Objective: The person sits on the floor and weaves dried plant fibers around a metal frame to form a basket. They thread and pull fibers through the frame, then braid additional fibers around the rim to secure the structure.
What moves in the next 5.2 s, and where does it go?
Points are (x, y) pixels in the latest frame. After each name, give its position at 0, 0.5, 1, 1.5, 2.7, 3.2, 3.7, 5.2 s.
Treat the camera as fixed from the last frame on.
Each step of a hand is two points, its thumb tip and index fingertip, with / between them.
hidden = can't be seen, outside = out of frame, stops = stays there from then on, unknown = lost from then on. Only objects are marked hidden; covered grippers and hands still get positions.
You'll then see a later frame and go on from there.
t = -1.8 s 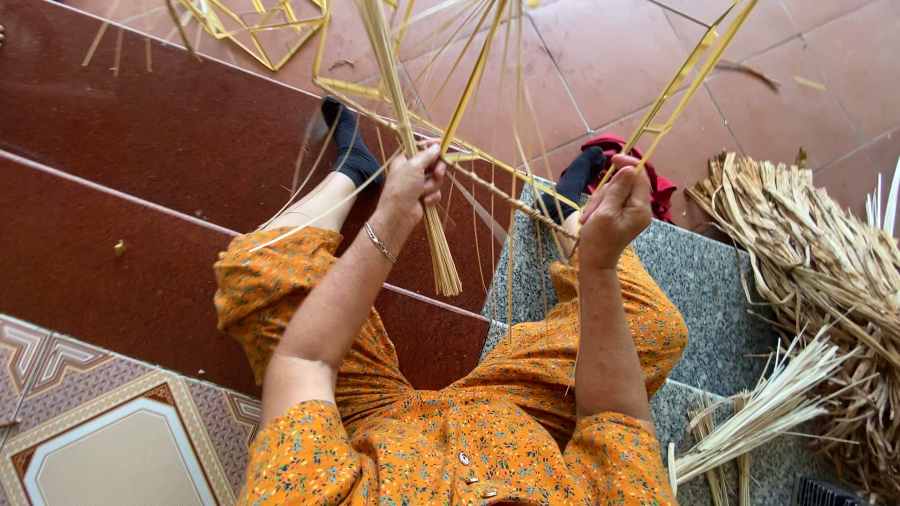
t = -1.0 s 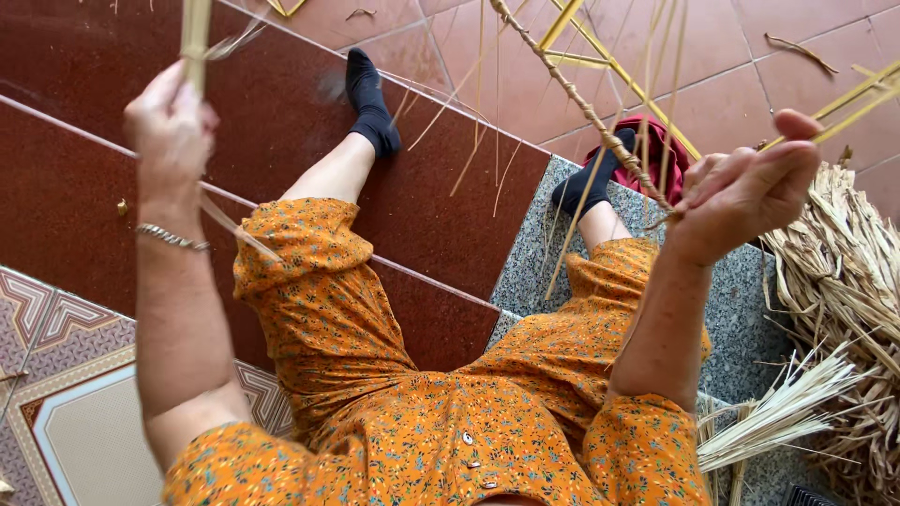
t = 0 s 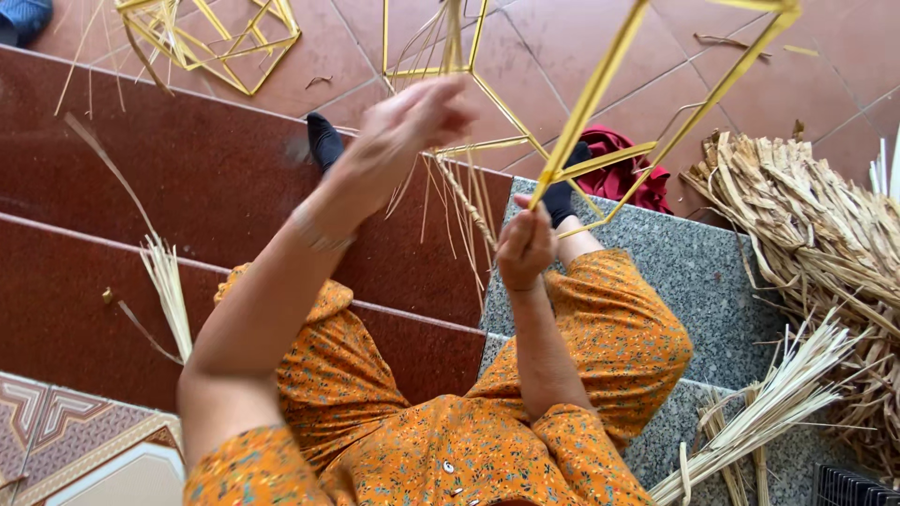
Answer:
yellow wire basket frame: (577, 98) (521, 107) (471, 129) (487, 142) (455, 159) (460, 165) (464, 171) (465, 171)
left hand: (439, 96)/(463, 83) (485, 36)/(485, 59) (377, 128)/(391, 131) (299, 138)/(326, 135) (303, 127)/(305, 121) (306, 121)/(299, 127) unknown
right hand: (527, 210)/(519, 196) (446, 213)/(457, 200) (628, 169)/(627, 157) (517, 226)/(519, 220) (482, 198)/(478, 179) (486, 212)/(490, 211) (484, 206)/(485, 204) (477, 185)/(484, 181)

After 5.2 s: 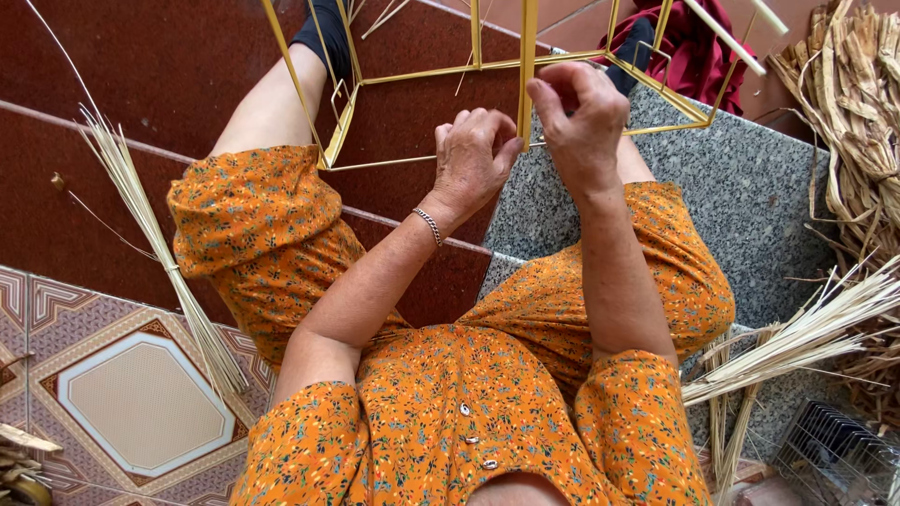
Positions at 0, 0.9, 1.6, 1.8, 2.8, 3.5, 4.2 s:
yellow wire basket frame: (513, 63) (486, 52) (535, 77) (518, 77) (516, 77) (512, 103) (512, 103)
yellow tape strip: (602, 173) (602, 173) (602, 173) (602, 173) (609, 162) (560, 165) (528, 215)
left hand: (521, 146)/(509, 145) (518, 148)/(508, 158) (533, 141)/(526, 143) (526, 127)/(505, 131) (529, 143)/(532, 151) (477, 219)/(476, 226) (374, 243)/(376, 251)
right hand: (527, 84)/(536, 78) outside (667, 82)/(657, 82) (621, 173)/(625, 164) (604, 198)/(617, 179) (616, 185)/(603, 183) (633, 144)/(613, 140)

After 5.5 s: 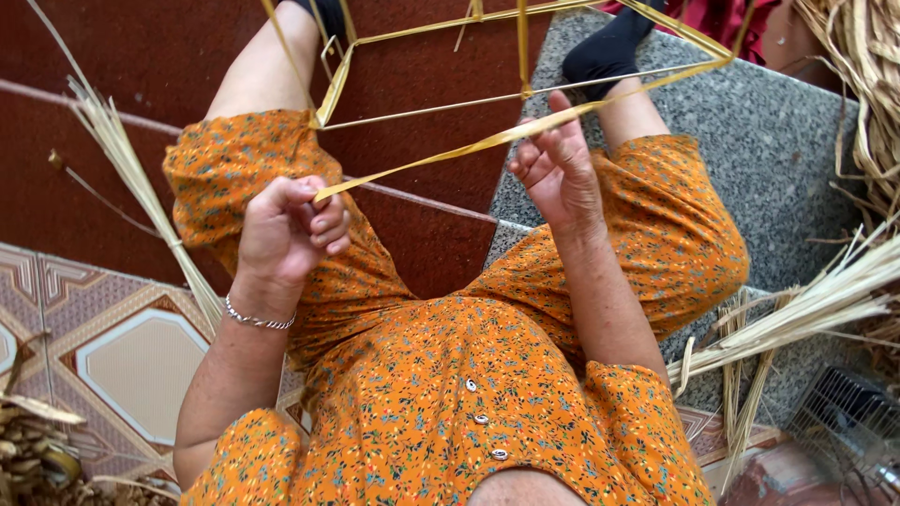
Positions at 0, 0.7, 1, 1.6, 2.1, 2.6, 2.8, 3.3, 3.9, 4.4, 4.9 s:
yellow wire basket frame: (499, 35) (499, 35) (499, 35) (499, 35) (499, 35) (499, 35) (499, 35) (499, 35) (516, 57) stops
yellow tape strip: (506, 136) (503, 135) (548, 123) (515, 132) (530, 128) (532, 113) (532, 111) (558, 106) (534, 105) stops
left hand: (304, 187)/(313, 207) (300, 191)/(313, 219) (383, 219)/(352, 173) (387, 200)/(383, 186) (368, 194)/(360, 169) (343, 153)/(336, 161) (341, 154)/(338, 161) (341, 151)/(338, 142) (328, 141)/(327, 127) (341, 133)/(335, 128) (343, 134)/(334, 135)
right hand: (552, 138)/(548, 104) (437, 163)/(431, 150) (450, 164)/(444, 150) (455, 170)/(452, 157) (451, 171)/(446, 149) (454, 165)/(448, 141) (494, 151)/(486, 137) (644, 108)/(628, 103) (628, 102)/(626, 96) (627, 104)/(622, 100) (628, 109)/(621, 106)

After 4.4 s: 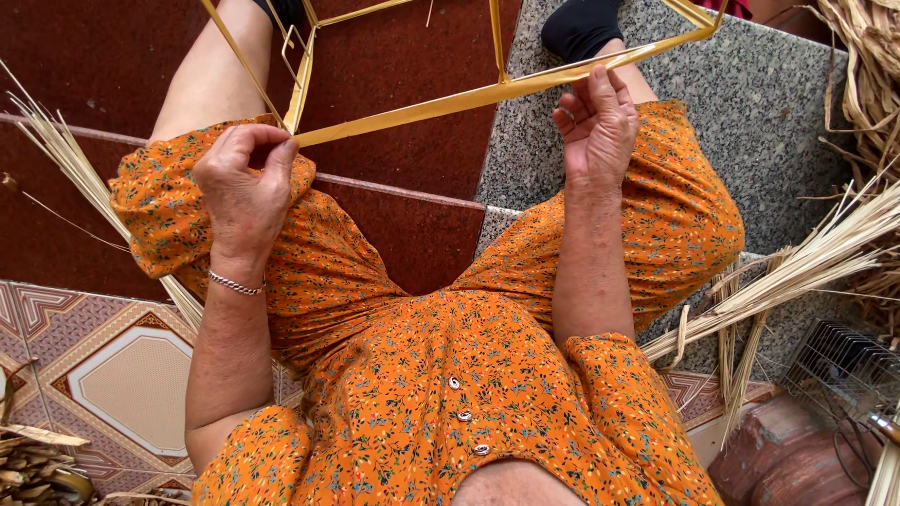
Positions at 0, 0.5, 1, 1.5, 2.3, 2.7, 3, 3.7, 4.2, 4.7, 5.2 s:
left hand: (292, 141)/(283, 137) (296, 139)/(286, 141) (294, 136)/(286, 135) (281, 166)/(272, 174) (282, 138)/(274, 140) (283, 149)/(271, 149) (284, 149)/(277, 153) (294, 134)/(282, 130) (287, 138)/(278, 140) (295, 127)/(295, 128) (353, 134)/(341, 132)
right hand: (603, 70)/(598, 65) (604, 75)/(598, 72) (607, 80)/(599, 74) (615, 78)/(601, 73) (620, 65)/(612, 57) (625, 56)/(618, 54) (625, 49)/(625, 45) (634, 58)/(632, 55) (715, 27)/(683, 25) (513, 94)/(505, 107) (479, 98)/(464, 107)

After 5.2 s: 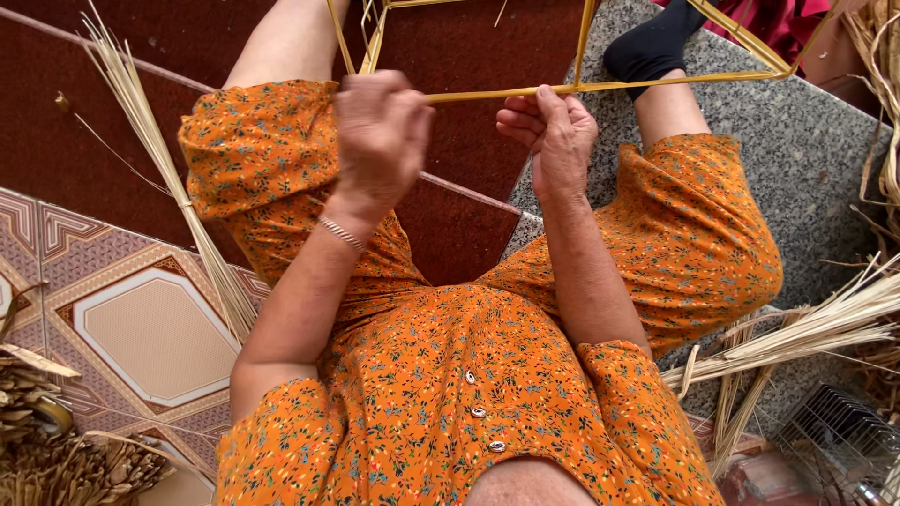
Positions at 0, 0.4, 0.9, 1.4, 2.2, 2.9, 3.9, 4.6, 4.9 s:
yellow wire basket frame: (555, 39) (552, 41) (556, 39) (549, 20) outside outside (595, 21) (582, 11) (576, 5)
left hand: (425, 98)/(415, 93) (461, 104)/(452, 105) (463, 106)/(447, 109) (540, 101)/(537, 87) (498, 76)/(485, 79) (425, 114)/(426, 111) (498, 102)/(477, 106) (586, 170)/(583, 161) (584, 178)/(563, 176)
right hand: (550, 88)/(532, 95) (546, 98)/(533, 103) (609, 93)/(598, 94) (824, 50)/(768, 63) (855, 5)/(832, 15) (573, 87)/(554, 73) (654, 130)/(678, 135) (672, 181)/(719, 160) (791, 95)/(823, 81)

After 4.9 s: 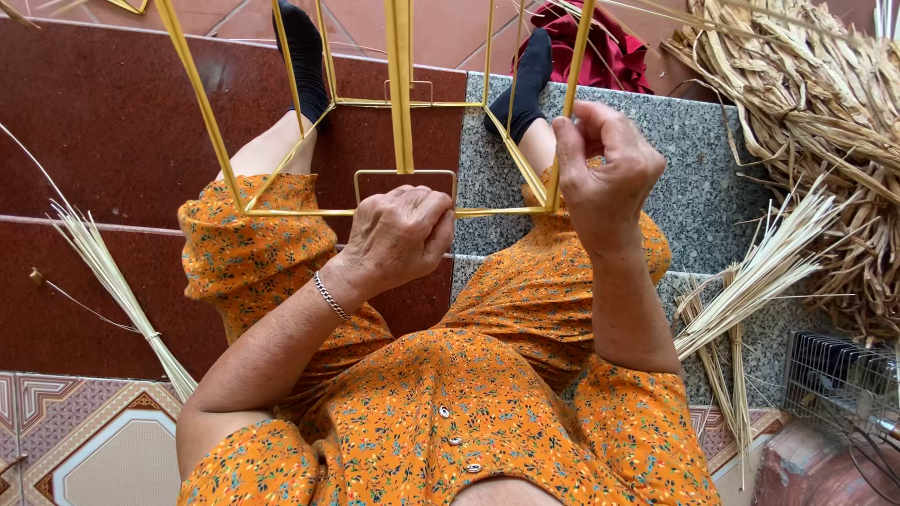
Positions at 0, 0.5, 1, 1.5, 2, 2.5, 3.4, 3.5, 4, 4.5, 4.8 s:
yellow wire basket frame: (401, 98) (402, 96) (403, 107) (411, 122) (419, 122) (432, 132) (408, 129) (408, 127) (409, 126) (411, 104) (416, 115)
left hand: (457, 210)/(442, 214) (472, 216)/(437, 219) (469, 206)/(438, 209) (457, 246)/(440, 218) (419, 59)/(406, 66) unknown
right hand: (564, 118)/(576, 104) (587, 4)/(580, 10) (542, 168)/(558, 140) (565, 171)/(588, 134) (562, 180)/(586, 146) (566, 178)/(595, 144) (407, 189)/(418, 180) (399, 183)/(409, 182) (409, 172)/(423, 179) (425, 165)/(436, 176) (444, 181)/(452, 193)

